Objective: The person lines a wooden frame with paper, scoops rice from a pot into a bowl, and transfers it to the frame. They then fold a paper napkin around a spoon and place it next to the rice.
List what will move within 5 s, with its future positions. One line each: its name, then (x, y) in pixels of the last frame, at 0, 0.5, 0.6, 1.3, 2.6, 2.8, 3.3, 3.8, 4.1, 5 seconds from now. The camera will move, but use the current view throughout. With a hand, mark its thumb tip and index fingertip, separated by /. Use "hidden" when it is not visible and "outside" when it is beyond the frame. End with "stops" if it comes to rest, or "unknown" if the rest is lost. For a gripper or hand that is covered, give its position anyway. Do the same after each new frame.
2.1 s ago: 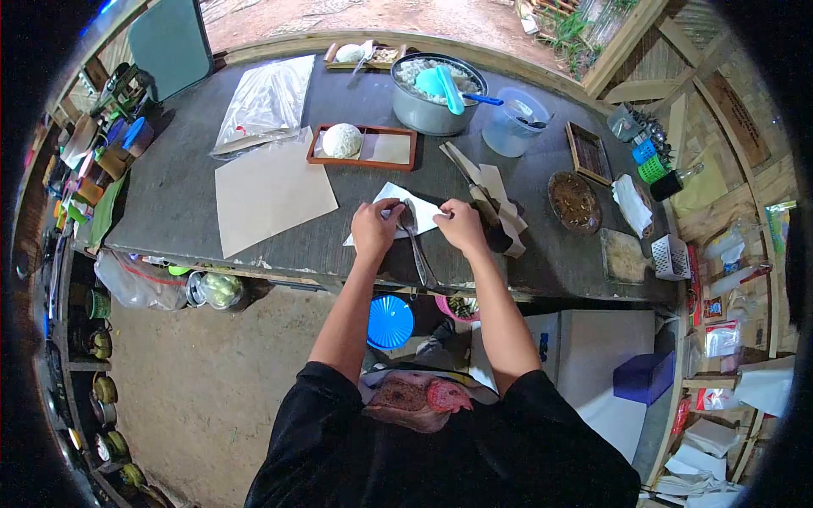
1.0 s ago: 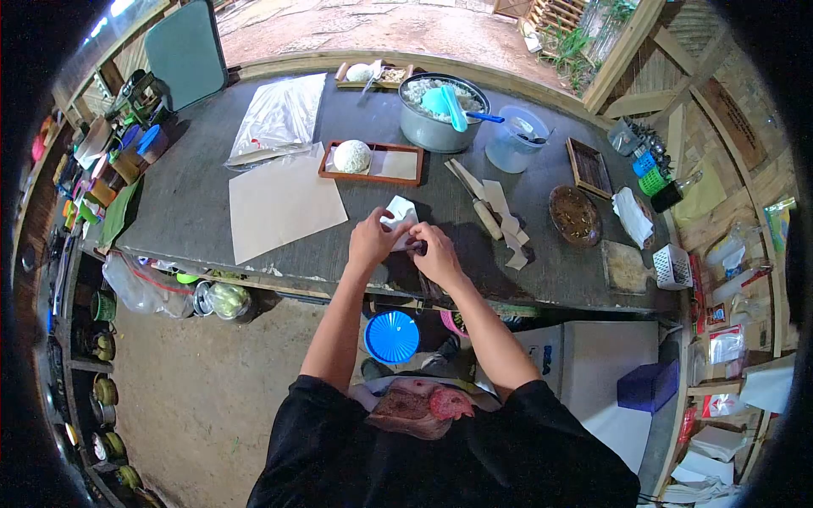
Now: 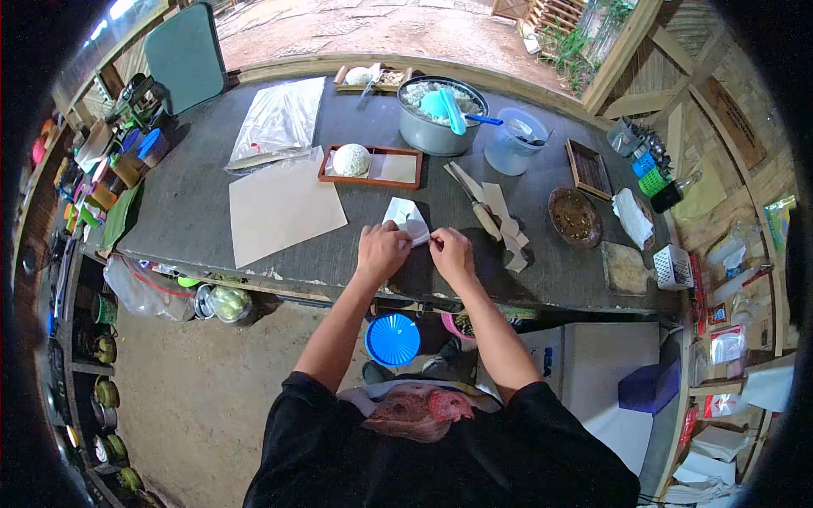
left hand: (407, 245)/(405, 241) (400, 247)/(396, 243) (402, 250)/(396, 245) (411, 250)/(406, 240) (407, 225)/(412, 214) (408, 225)/(412, 214) (410, 224)/(413, 217) (413, 236)/(415, 223) (409, 240)/(406, 223) (403, 225)/(384, 187)
right hand: (432, 240)/(435, 237) (435, 242)/(431, 238) (434, 242)/(429, 238) (423, 250)/(426, 243) (427, 241)/(430, 240) (428, 243)/(426, 240) (429, 243)/(428, 241) (427, 242)/(430, 240) (428, 241)/(431, 235) (422, 225)/(422, 222)

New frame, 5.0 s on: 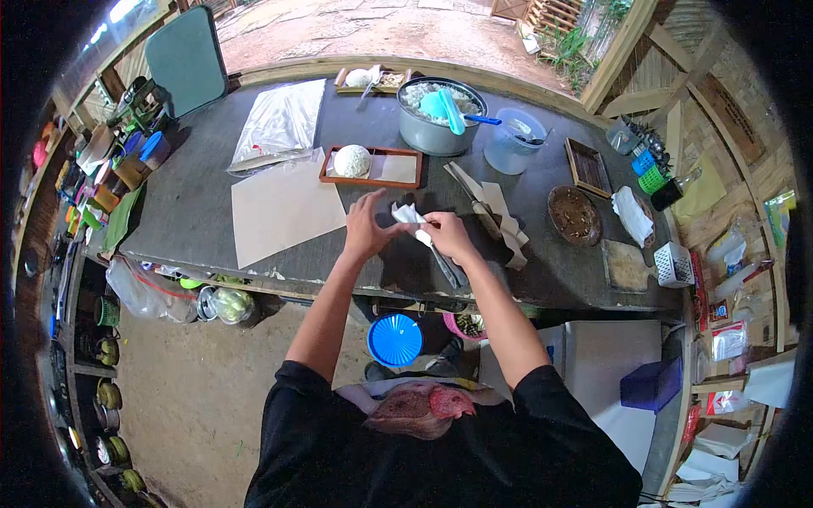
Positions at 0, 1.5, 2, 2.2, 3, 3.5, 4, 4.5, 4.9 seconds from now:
white paper napkin: (412, 221) (395, 218) (396, 195) (393, 188) (381, 151) (373, 152) stops
metal spoon and fork: (440, 258) (396, 269) (395, 246) (397, 239) (367, 177) (364, 183) (361, 183) hidden hidden
left hand: (404, 225)/(384, 187) (391, 218)/(376, 189) (395, 196)/(375, 169) (395, 192)/(377, 169) (364, 183)/(360, 175) stops
right hand: (422, 225)/(422, 221) (396, 223)/(398, 222) (398, 197)/(397, 197) (397, 192)/(395, 193) (385, 144)/(386, 147) (380, 144)/(384, 150) (370, 147)/(380, 151) stops

